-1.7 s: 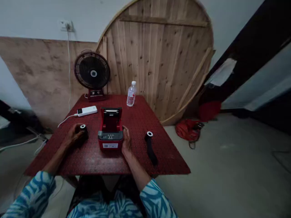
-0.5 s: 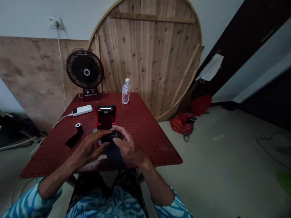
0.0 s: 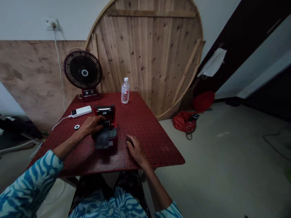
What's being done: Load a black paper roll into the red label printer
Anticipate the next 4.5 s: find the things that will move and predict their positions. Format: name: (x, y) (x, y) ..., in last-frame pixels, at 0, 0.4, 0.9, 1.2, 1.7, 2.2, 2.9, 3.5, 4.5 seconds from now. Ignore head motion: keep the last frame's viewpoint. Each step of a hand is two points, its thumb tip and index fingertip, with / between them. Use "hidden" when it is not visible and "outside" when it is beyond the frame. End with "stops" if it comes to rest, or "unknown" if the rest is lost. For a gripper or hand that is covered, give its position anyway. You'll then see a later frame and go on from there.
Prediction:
left hand: (102, 126)/(105, 122) (104, 127)/(107, 126) (102, 133)/(105, 125) (102, 136)/(104, 137) (101, 139)/(107, 141) (100, 145)/(108, 142) (94, 124)/(92, 119) (95, 128)/(97, 121) (96, 130)/(96, 120)

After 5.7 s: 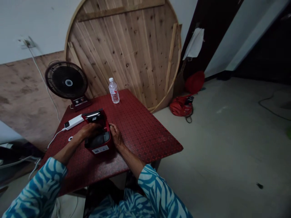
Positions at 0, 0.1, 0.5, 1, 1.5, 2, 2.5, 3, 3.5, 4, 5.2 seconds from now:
black paper roll with white core: (98, 129) (98, 128) (98, 127) (113, 132) (134, 125) (132, 126) stops
black paper roll with white core: (71, 139) (71, 139) (71, 139) (71, 139) (71, 139) (72, 142) (71, 136) (86, 130) (96, 129) (96, 132) (97, 132)
left hand: (100, 133)/(101, 129) (99, 132)/(100, 126) (97, 130)/(96, 125) (107, 135)/(109, 131) (55, 143)/(55, 138) (73, 146)/(73, 138) (68, 132)/(75, 132) (81, 128)/(86, 126) (98, 132)/(101, 130) (100, 130)/(103, 130) (96, 147)/(99, 143)
right hand: (111, 126)/(108, 124) (111, 126)/(108, 123) (105, 131)/(104, 121) (110, 136)/(110, 125) (133, 126)/(132, 121) (133, 130)/(131, 121) (135, 131)/(134, 120) (138, 130)/(138, 121) (137, 129)/(137, 122) (138, 128)/(138, 122) (103, 111)/(103, 109)

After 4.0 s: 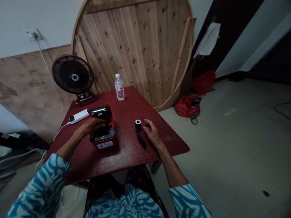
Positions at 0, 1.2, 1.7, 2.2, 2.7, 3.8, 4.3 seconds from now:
left hand: (105, 126)/(108, 126) (102, 142)/(104, 138) (99, 141)/(103, 139) (94, 128)/(92, 122) (93, 135)/(93, 124) (92, 129)/(91, 123) (103, 129)/(108, 129)
right hand: (143, 126)/(143, 120) (109, 106)/(108, 105) (113, 124)/(112, 119) (113, 124)/(111, 117) (117, 125)/(114, 121) stops

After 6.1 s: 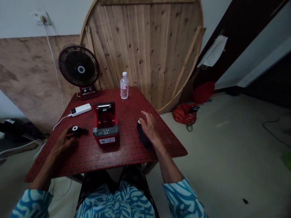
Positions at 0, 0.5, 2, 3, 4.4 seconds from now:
black paper roll with white core: (140, 125) (142, 124) (110, 132) (105, 123) hidden
right hand: (140, 119)/(138, 112) (141, 126)/(137, 119) (116, 137)/(116, 125) (135, 137)/(132, 134) (115, 112)/(114, 112)

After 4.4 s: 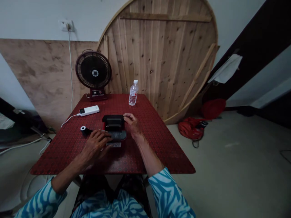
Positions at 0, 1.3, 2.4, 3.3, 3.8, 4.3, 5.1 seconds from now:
black paper roll with white core: hidden hidden (114, 129) (115, 125) (124, 132) (150, 133) (149, 134)
black paper roll with white core: (84, 130) (84, 130) (84, 130) (84, 130) (84, 130) (84, 130) (92, 135)
left hand: (111, 145)/(113, 141) (104, 133)/(105, 122) (103, 131)/(105, 121) (113, 126)/(116, 122) (122, 135)/(123, 129) unknown
right hand: (124, 117)/(123, 117) (129, 131)/(126, 126) (128, 131)/(126, 127) (128, 131)/(126, 127) (123, 137)/(125, 126) (149, 134)/(150, 126) (161, 135)/(163, 126)

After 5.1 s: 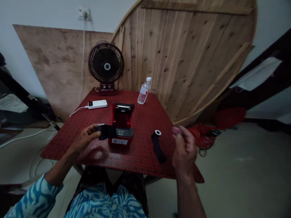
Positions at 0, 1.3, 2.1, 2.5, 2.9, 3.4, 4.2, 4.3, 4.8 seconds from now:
black paper roll with white core: (100, 129) (112, 129) (120, 120) (119, 122) (122, 125) (122, 125) (122, 125) (122, 125) hidden
left hand: (102, 133)/(103, 128) (115, 134)/(113, 126) (120, 123)/(125, 120) (121, 126)/(124, 126) (121, 120)/(122, 120) (118, 126)/(118, 127) (116, 136)/(119, 137) (116, 137)/(119, 137) (110, 123)/(112, 119)
right hand: (172, 138)/(175, 129) (132, 155)/(126, 154) (144, 158)/(139, 155) (144, 159)/(138, 156) (144, 159)/(138, 156) (142, 159)/(137, 157) (135, 105)/(131, 105) (136, 107)/(131, 110) (133, 124)/(132, 120)

